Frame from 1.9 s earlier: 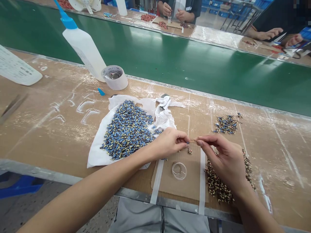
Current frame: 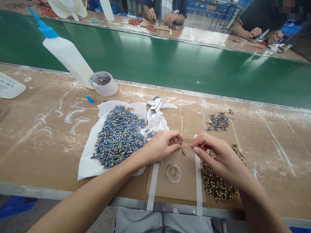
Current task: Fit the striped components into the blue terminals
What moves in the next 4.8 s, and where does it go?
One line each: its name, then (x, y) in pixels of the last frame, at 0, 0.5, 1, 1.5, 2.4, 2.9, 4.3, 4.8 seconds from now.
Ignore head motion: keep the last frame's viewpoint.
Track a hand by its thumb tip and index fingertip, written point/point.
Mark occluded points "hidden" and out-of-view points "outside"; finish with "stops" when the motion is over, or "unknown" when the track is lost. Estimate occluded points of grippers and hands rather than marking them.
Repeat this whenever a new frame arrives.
black and gold striped component: (184, 152) (183, 153) (187, 139) (183, 139) (182, 142) (183, 142) (187, 137) (187, 137)
left hand: (181, 146)/(184, 146) (181, 147)/(182, 147) (180, 145)/(181, 146) (180, 143)/(182, 144) (172, 143)/(174, 148) (176, 142)/(174, 149) (182, 138)/(183, 141) (182, 141)/(181, 143)
right hand: (194, 151)/(190, 151) (190, 153)/(189, 158) (188, 143)/(190, 144) (184, 145)/(186, 145) (183, 147)/(185, 150) (183, 144)/(186, 149) (188, 141)/(189, 143) (187, 141)/(191, 145)

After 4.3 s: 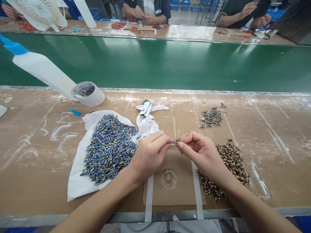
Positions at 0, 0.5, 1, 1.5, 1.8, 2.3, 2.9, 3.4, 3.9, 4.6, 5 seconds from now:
black and gold striped component: (178, 140) (178, 141) (178, 144) (178, 144) (177, 145) (179, 142) (179, 141) (184, 140) (185, 142) (183, 142) (179, 144)
left hand: (173, 143)/(174, 145) (174, 145)/(173, 148) (172, 149)/(173, 151) (170, 148)/(172, 152) (170, 149)/(172, 154) (173, 145)/(173, 147) (174, 145)/(175, 148) (178, 149)/(171, 148) (177, 149)/(168, 147) (176, 147)/(179, 146) (175, 147)/(176, 149)
right hand: (178, 145)/(181, 147) (178, 146)/(183, 149) (179, 150)/(184, 153) (179, 150)/(185, 154) (178, 151)/(185, 154) (180, 146)/(184, 150) (181, 147)/(184, 149) (187, 143)/(191, 146) (188, 145)/(191, 148) (185, 146)/(188, 147) (182, 149)/(184, 150)

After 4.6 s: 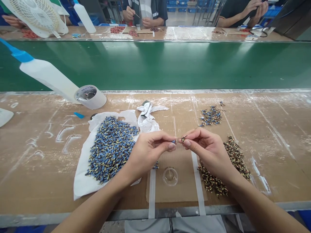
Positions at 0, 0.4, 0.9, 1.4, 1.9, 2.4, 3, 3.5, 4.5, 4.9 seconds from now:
small blue terminal: (174, 142) (176, 142) (176, 144) (177, 148) (178, 148) (176, 141) (176, 144) (177, 143) (176, 146) (177, 148)
black and gold striped component: (183, 139) (179, 142) (178, 143) (179, 146) (179, 145) (179, 140) (179, 141) (179, 141) (178, 144) (178, 146)
left hand: (176, 145)/(179, 144) (176, 145)/(176, 147) (172, 144)/(173, 148) (173, 146)/(175, 152) (173, 146)/(173, 153) (175, 144)/(177, 139) (175, 147)/(174, 152) (178, 146)/(171, 156) (171, 147)/(169, 155) (170, 150)/(170, 157)
right hand: (185, 143)/(188, 144) (182, 146)/(185, 147) (181, 147)/(185, 150) (181, 149)/(188, 154) (180, 148)/(188, 154) (182, 143)/(185, 145) (181, 145)/(183, 146) (182, 145)/(182, 145) (179, 147)/(184, 152) (180, 150)/(186, 154)

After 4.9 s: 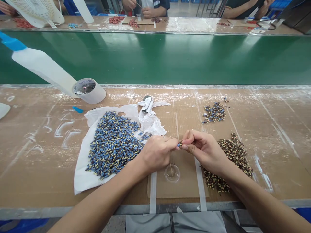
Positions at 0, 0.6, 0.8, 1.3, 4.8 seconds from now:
small blue terminal: (179, 145) (179, 142) (178, 139) (178, 138) hidden
left hand: (172, 146)/(171, 154) (173, 142)/(172, 151) (171, 139)/(171, 148) (177, 141)/(172, 143) unknown
right hand: (182, 146)/(189, 151) (182, 143)/(187, 146) (181, 143)/(181, 139) (182, 140)/(183, 142) unknown

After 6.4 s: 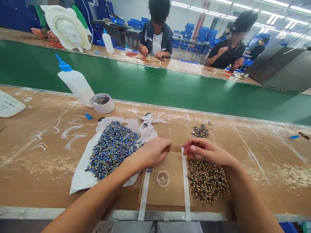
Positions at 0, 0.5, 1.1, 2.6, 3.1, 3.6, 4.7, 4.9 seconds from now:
wooden toothpick: (163, 176) (163, 176) (163, 177) (179, 149) (178, 149) (177, 150) (165, 169) (162, 174)
left hand: (164, 151)/(168, 154) (159, 154)/(163, 157) (164, 149)/(168, 147) (173, 157)/(174, 157) (174, 157)/(174, 158) (173, 158)/(173, 158) (172, 156)/(173, 157) (173, 155)/(172, 156)
right hand: (190, 148)/(183, 149) (175, 167)/(170, 168) (162, 175)/(163, 177) (185, 145)/(184, 144) (181, 148)/(180, 147) (179, 149)/(179, 149) (178, 167)/(172, 164) (199, 150)/(198, 154)

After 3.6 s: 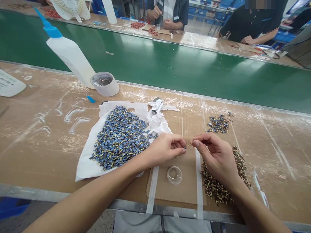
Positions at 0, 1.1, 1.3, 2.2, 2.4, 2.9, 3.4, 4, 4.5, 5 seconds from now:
wooden toothpick: (190, 143) (177, 164) (173, 170) stops
small blue terminal: (185, 148) (184, 147) (184, 146) (184, 147) (184, 146) (182, 139) (183, 141) (185, 145) (185, 149) (186, 148)
black and gold striped component: hidden hidden hidden (201, 143) (201, 143) (189, 138) (186, 140) (187, 143) stops
left hand: (186, 152)/(186, 152) (185, 149)/(185, 151) (185, 148)/(184, 150) (184, 149)/(184, 150) (184, 148)/(185, 150) (181, 141)/(184, 142) (183, 141)/(181, 143) (181, 143)/(179, 148) (179, 145)/(179, 153) (183, 145)/(182, 152)
right hand: (195, 143)/(194, 143) (195, 166)/(187, 161) (218, 145)/(215, 149) (206, 144)/(204, 146) (203, 144)/(204, 147) (191, 140)/(192, 141) (188, 144)/(189, 144) (189, 148)/(192, 152) (189, 151)/(192, 157) (190, 149)/(193, 154)

